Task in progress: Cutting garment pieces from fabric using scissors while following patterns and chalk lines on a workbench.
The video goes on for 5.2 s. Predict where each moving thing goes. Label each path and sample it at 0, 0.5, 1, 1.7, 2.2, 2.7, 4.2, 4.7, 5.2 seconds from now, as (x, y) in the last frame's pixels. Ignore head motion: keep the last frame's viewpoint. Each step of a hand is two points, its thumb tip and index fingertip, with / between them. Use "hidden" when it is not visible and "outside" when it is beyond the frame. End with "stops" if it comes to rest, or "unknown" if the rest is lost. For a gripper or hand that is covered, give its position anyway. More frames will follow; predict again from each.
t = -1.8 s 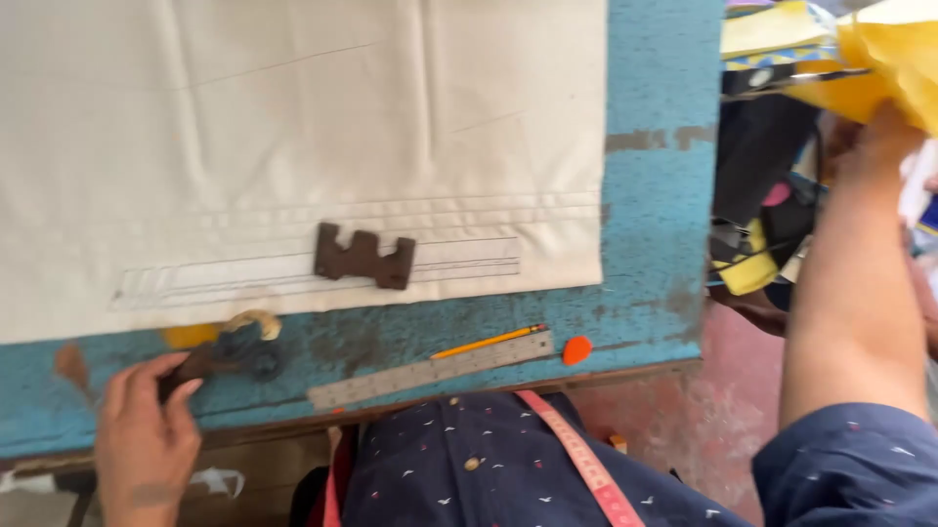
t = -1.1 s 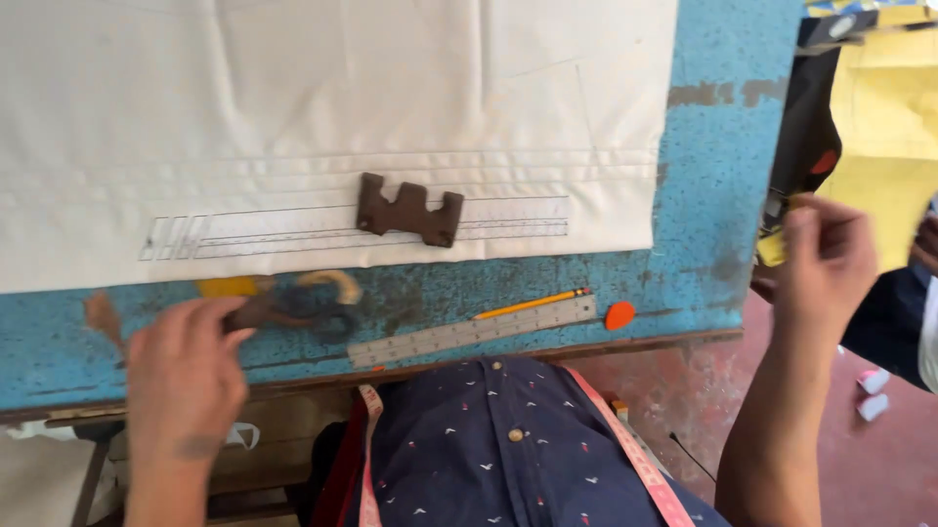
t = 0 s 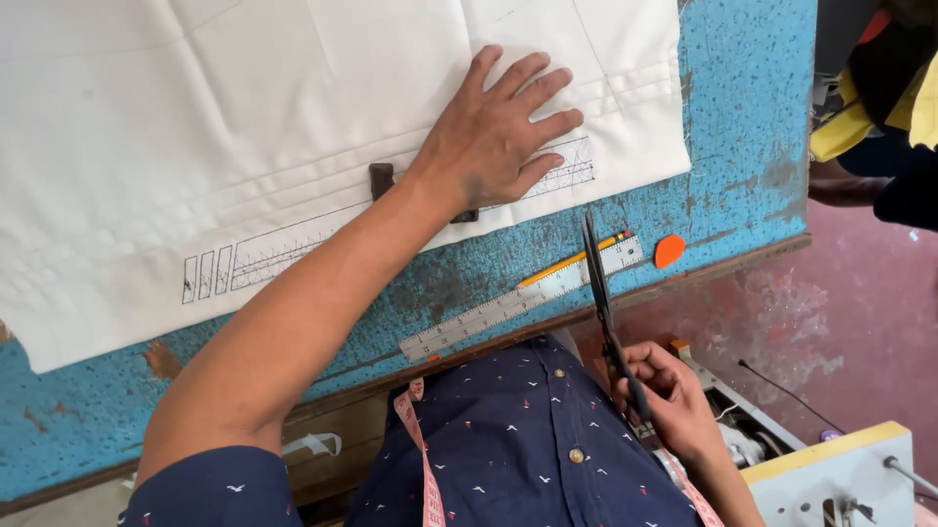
large black tailor's scissors: (607, 319) (590, 273) (659, 246) (706, 225) (703, 211) (698, 193) (682, 131) (673, 117) (663, 89)
left hand: (556, 158)/(571, 118) (554, 159)/(571, 115) (554, 156)/(571, 113) (613, 103)/(604, 65) (614, 103)/(604, 68) (610, 100)/(603, 65) (610, 91)/(600, 45) (603, 88)/(596, 42) (602, 90)/(596, 31)
right hand: (619, 377)/(612, 368) (586, 323)/(582, 319) (669, 295)/(657, 281) (728, 278)/(717, 268) (726, 270)/(715, 257) (725, 248)/(707, 236) (708, 190)/(697, 182) (696, 181)/(687, 172) (686, 152)/(683, 149)

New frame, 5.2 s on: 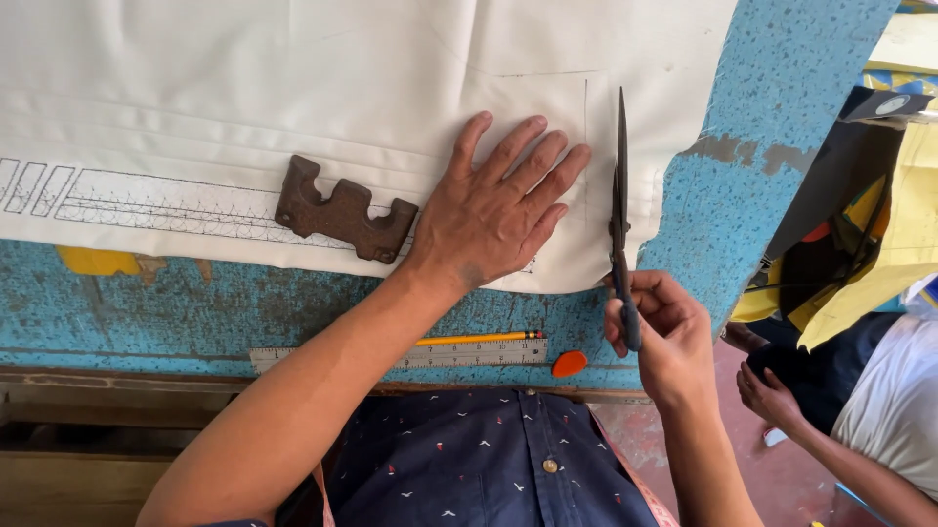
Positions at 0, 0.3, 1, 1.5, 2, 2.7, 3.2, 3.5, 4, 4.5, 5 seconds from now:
large black tailor's scissors: (620, 231) (619, 234) (618, 170) (715, 290) (709, 272) (704, 267) (704, 263) (705, 263) (703, 267) (707, 270) (708, 273)
left hand: (565, 206)/(583, 151) (566, 203)/(577, 150) (565, 202)/(579, 147) (564, 224)/(578, 170) (577, 253)/(579, 197) stops
right hand: (613, 303)/(612, 294) (610, 301)/(610, 291) (607, 244)/(606, 234) (745, 328)/(724, 312) (755, 313)/(726, 295) (748, 311)/(724, 290) (754, 306)/(728, 286) (756, 304)/(728, 288) (756, 306)/(728, 295) (762, 309)/(730, 291) (763, 318)/(732, 302)

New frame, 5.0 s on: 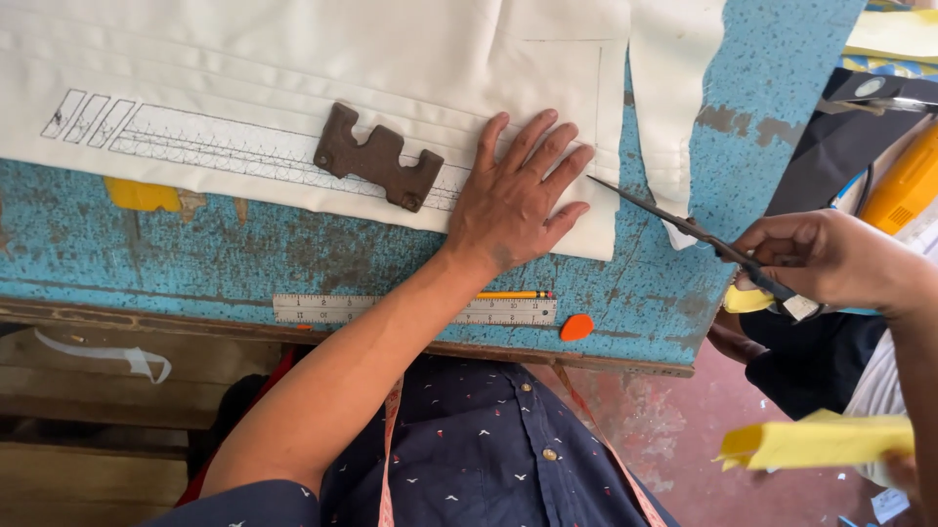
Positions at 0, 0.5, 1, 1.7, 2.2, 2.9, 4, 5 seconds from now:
large black tailor's scissors: (706, 239) (701, 237) (697, 239) (695, 241) (697, 307) (652, 361) (661, 228) (655, 226)
left hand: (586, 206)/(589, 149) (586, 206)/(587, 148) (585, 205)/(588, 148) (587, 206)/(591, 152) (577, 194)/(589, 143) (593, 243)/(589, 231) (588, 243)/(598, 232) (584, 242)/(594, 233)
right hand: (758, 278)/(730, 266) (751, 271)/(719, 260) (745, 275)/(718, 263) (739, 272)/(714, 267) (720, 368)/(710, 359) (658, 415)/(657, 407) (687, 274)/(672, 256) (690, 270)/(678, 259)

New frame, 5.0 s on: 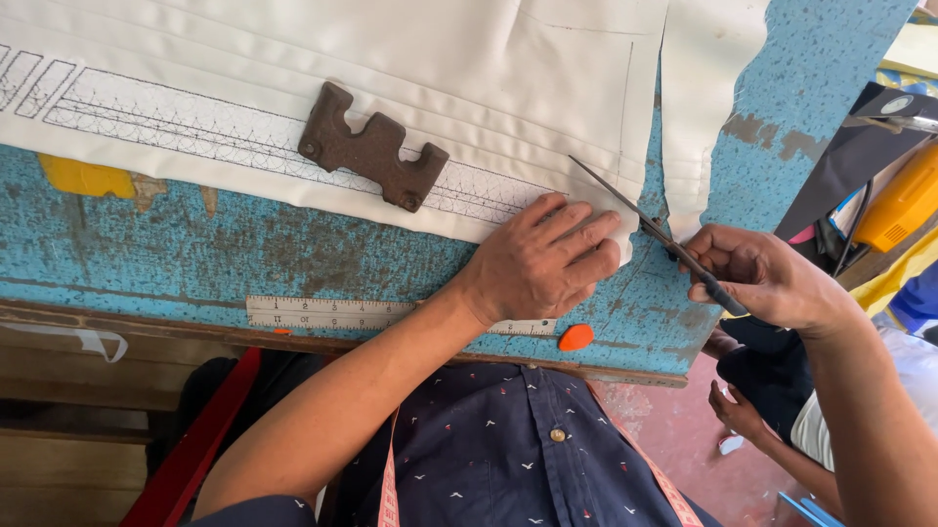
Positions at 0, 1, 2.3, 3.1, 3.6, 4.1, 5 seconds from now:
large black tailor's scissors: (664, 240) (672, 250) (496, 331) (498, 327) (495, 324) (504, 299) (500, 275)
left hand: (596, 261)/(608, 252) (602, 258)/(612, 243) (565, 196)/(628, 160) (565, 195)/(628, 159) (567, 194)/(630, 158) (573, 189)/(638, 155) (571, 181)/(639, 150)
right hand: (699, 291)/(684, 276) (699, 310)/(684, 290) (459, 376)/(461, 372) (458, 377)/(464, 377) (453, 375)/(459, 377) (459, 344)/(462, 350) (448, 308)/(451, 318)

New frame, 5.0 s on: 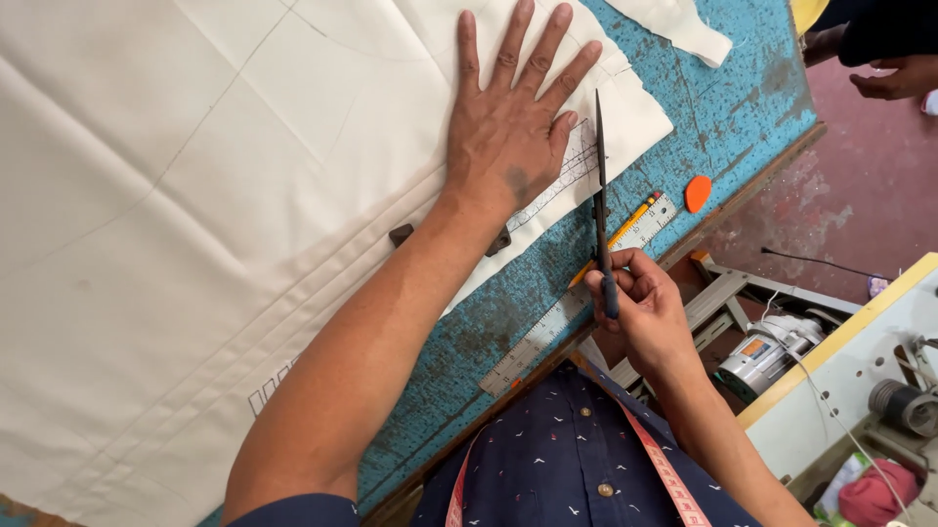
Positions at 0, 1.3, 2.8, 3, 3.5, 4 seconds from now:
large black tailor's scissors: (602, 217) (588, 193) (586, 184) (586, 185) (592, 164) (601, 154)
right hand: (594, 273)/(602, 276) (560, 246)/(569, 262) (552, 229)/(563, 244) (553, 228)/(562, 245) (564, 215)/(568, 234) (574, 211)/(578, 230)

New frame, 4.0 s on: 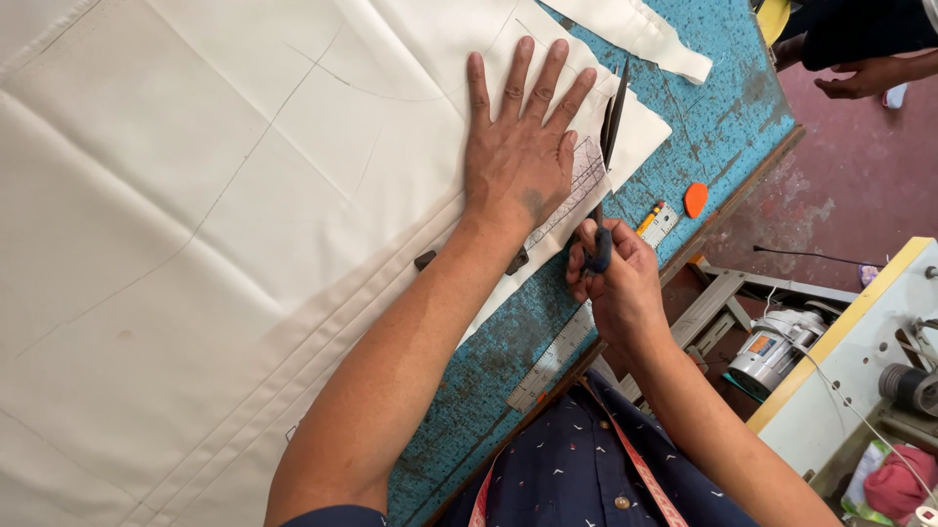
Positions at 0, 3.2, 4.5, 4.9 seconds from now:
large black tailor's scissors: (604, 173) outside outside outside
left hand: (576, 135)/(593, 69) (613, 368)/(592, 368) (586, 28)/outside (587, 27)/outside
right hand: (585, 227)/(590, 245) outside outside outside

